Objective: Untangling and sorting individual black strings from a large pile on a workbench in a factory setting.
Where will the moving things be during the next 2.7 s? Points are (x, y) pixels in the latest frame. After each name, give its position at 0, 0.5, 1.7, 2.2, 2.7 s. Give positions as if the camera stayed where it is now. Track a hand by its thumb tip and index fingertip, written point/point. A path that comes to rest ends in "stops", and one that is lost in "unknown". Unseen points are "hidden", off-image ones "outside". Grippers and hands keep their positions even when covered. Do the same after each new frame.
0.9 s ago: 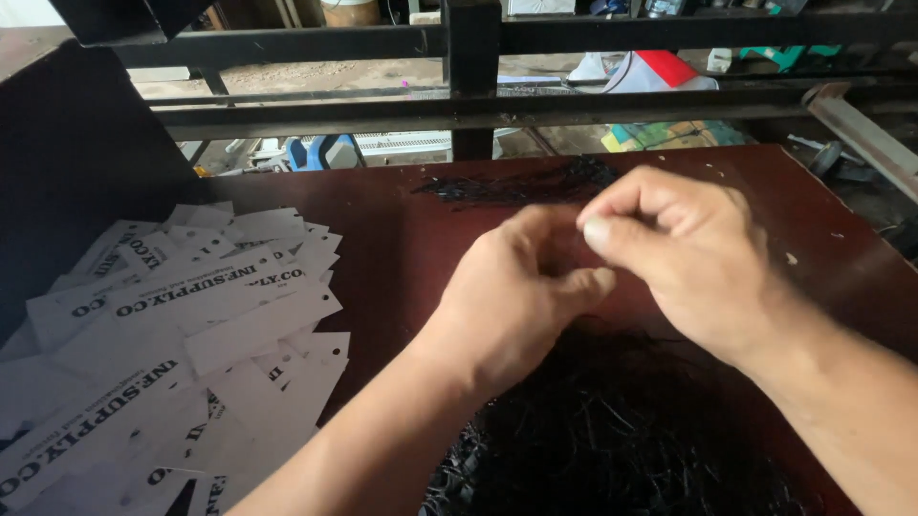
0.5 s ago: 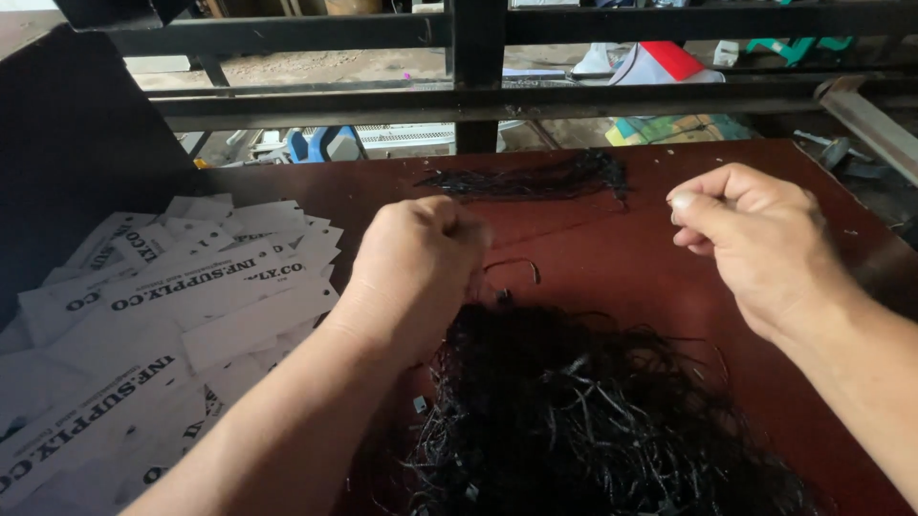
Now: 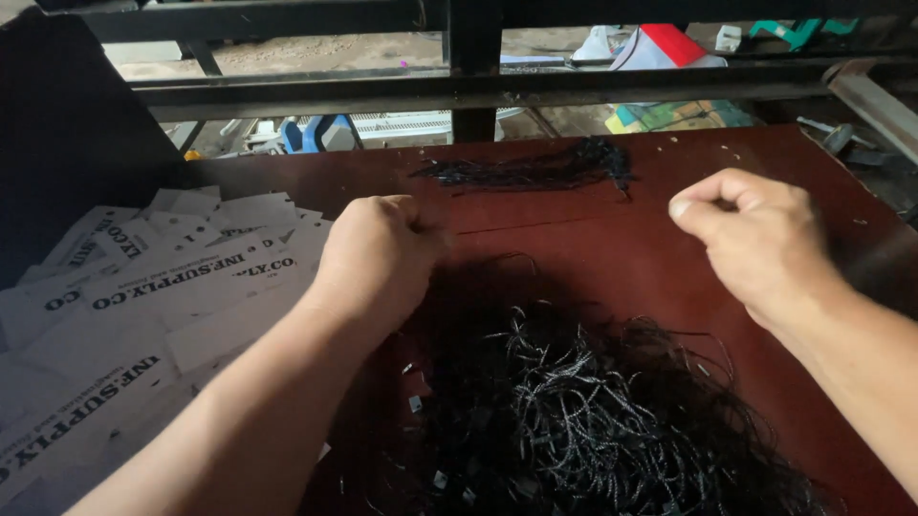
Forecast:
left hand: (444, 243)/(436, 258) (436, 240)/(431, 254) (436, 241)/(425, 261) (501, 221)/(501, 221) (427, 231)/(427, 237)
right hand: (683, 210)/(674, 206) (663, 206)/(641, 201) (671, 202)/(653, 195) (495, 257)/(459, 208) (645, 243)/(624, 249)

